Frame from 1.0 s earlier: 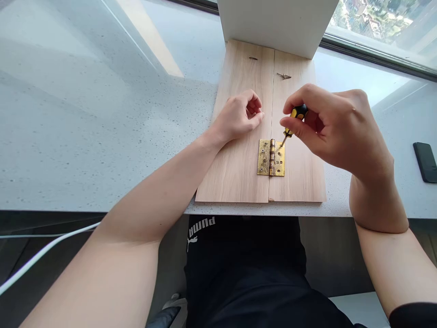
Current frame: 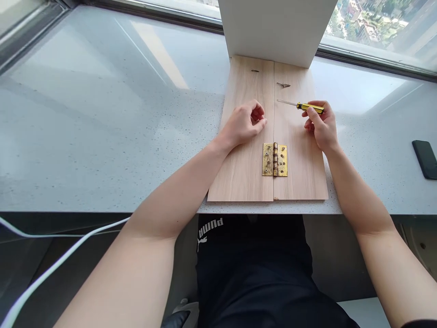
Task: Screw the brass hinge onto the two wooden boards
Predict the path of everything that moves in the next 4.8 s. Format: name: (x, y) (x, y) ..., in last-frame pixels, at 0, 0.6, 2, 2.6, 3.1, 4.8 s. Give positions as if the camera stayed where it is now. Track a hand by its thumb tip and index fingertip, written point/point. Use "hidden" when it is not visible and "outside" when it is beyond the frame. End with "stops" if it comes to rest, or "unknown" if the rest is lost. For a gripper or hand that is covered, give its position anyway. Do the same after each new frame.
yellow and black screwdriver: (305, 107) (291, 116) (292, 116) (294, 115) (294, 115) (303, 127)
small metal screw: (280, 84) (280, 84) (276, 109) (282, 154) stops
left hand: (264, 124)/(262, 118) (264, 115)/(261, 110) (277, 111)/(275, 110) (278, 155)/(280, 154) (278, 151)/(278, 152) (280, 157)/(281, 158)
right hand: (303, 108)/(305, 108) (289, 127)/(296, 118) (287, 124)/(298, 118) (288, 122)/(299, 117) (292, 122)/(303, 117) (303, 155)/(305, 103)

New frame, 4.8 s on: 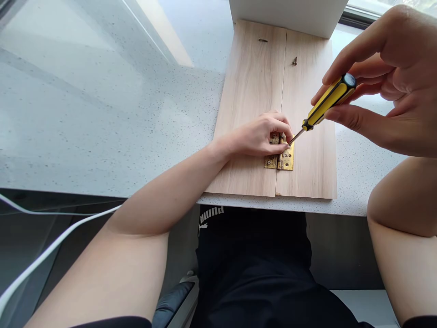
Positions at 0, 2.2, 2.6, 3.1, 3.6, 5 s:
yellow and black screwdriver: (320, 111) (317, 122) (314, 121) (314, 115) (309, 114) (318, 117)
left hand: (285, 148)/(286, 149) (288, 147)/(290, 149) (288, 150)/(291, 149) (265, 101)/(258, 98) (265, 107)/(258, 104) (266, 103)/(258, 104)
right hand: (315, 148)/(327, 76) (336, 116)/(308, 89) (328, 117)/(294, 97) (311, 96)/(316, 110) (302, 106)/(311, 111) (299, 115)/(317, 120)

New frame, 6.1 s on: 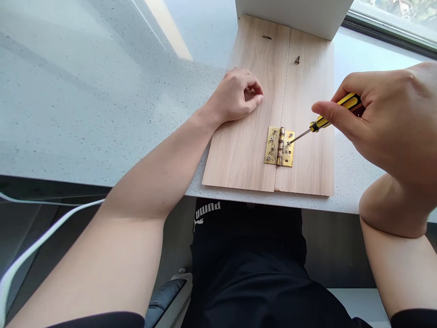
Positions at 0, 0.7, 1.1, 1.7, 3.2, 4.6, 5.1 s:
right hand: (318, 106)/(338, 125) (333, 119)/(337, 106) (319, 108)/(333, 117) (331, 118)/(344, 115) (327, 122)/(316, 98) (321, 121)/(327, 118) (330, 120)/(317, 107)

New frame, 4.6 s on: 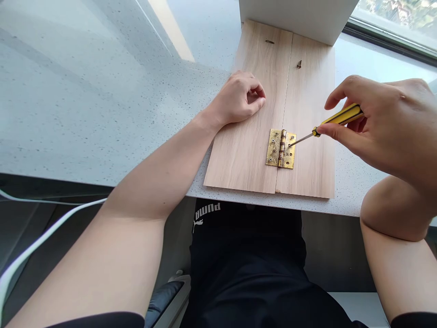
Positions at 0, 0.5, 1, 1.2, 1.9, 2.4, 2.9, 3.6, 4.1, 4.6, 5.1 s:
right hand: (322, 125)/(328, 121) (331, 124)/(319, 111) (330, 129)/(316, 116) (314, 117)/(325, 116) (317, 107)/(320, 110) (316, 124)/(316, 115) (329, 125)/(314, 109) (329, 116)/(305, 100) (324, 122)/(308, 106) (312, 115)/(321, 118) (325, 119)/(315, 118)

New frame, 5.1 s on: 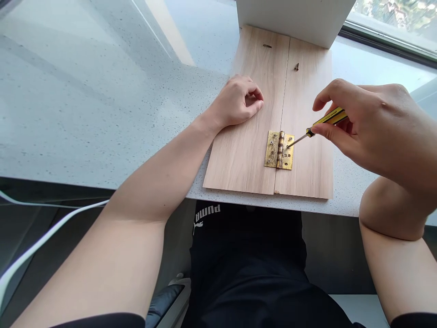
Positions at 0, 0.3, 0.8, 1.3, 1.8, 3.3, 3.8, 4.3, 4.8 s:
yellow and black screwdriver: (321, 124) (318, 124) (319, 125) (320, 126) (321, 126) (338, 92) (335, 70) (286, 57) (301, 83)
small metal screw: (267, 46) (267, 46) (267, 46) (267, 46) (267, 46) (267, 46) (267, 46) (267, 46) (283, 82)
left hand: (268, 105)/(259, 106) (265, 108)/(262, 106) (267, 107)/(259, 106) (265, 108)/(260, 106) (267, 107)/(260, 106) (262, 104)/(260, 106) (263, 107)/(265, 109) (264, 106)/(267, 109) (265, 107)/(268, 110)
right hand: (322, 120)/(313, 119) (305, 118)/(305, 119) (320, 121)/(313, 126) (315, 116)/(318, 127) (322, 126)/(314, 127) (328, 91)/(353, 85) (317, 75)/(324, 74) (270, 59)/(279, 59) (246, 48)/(264, 55)

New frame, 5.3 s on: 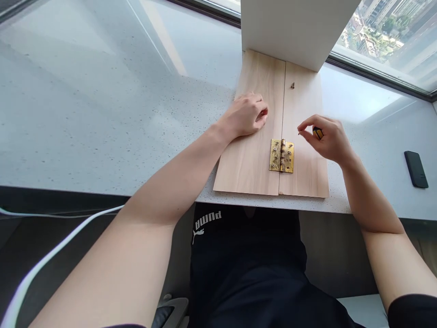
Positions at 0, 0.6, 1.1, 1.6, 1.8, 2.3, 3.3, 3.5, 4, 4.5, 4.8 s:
yellow and black screwdriver: (318, 133) (308, 156) (308, 159) (305, 159) (305, 159) (317, 151) (324, 145) (324, 144) (321, 139) (317, 139) (318, 142)
small metal screw: (299, 133) (291, 158) (290, 160) (289, 160) (288, 160) (288, 161) (292, 160) stops
left hand: (265, 121)/(266, 121) (266, 120)/(264, 120) (265, 120)/(264, 121) (265, 120)/(264, 120) (268, 122)/(269, 122) (281, 158)/(287, 155) (288, 162)/(286, 166) (288, 162)/(286, 165) (289, 163)/(287, 165) (288, 162)/(286, 166) (284, 140)/(289, 141)
right hand: (301, 131)/(299, 133) (293, 156)/(292, 161) (293, 159)/(292, 165) (292, 159)/(293, 164) (290, 160)/(292, 164) (309, 158)/(308, 153) (326, 148)/(328, 137) (324, 148)/(326, 134) (327, 137)/(318, 137) (312, 136)/(311, 138) (316, 131)/(319, 139)

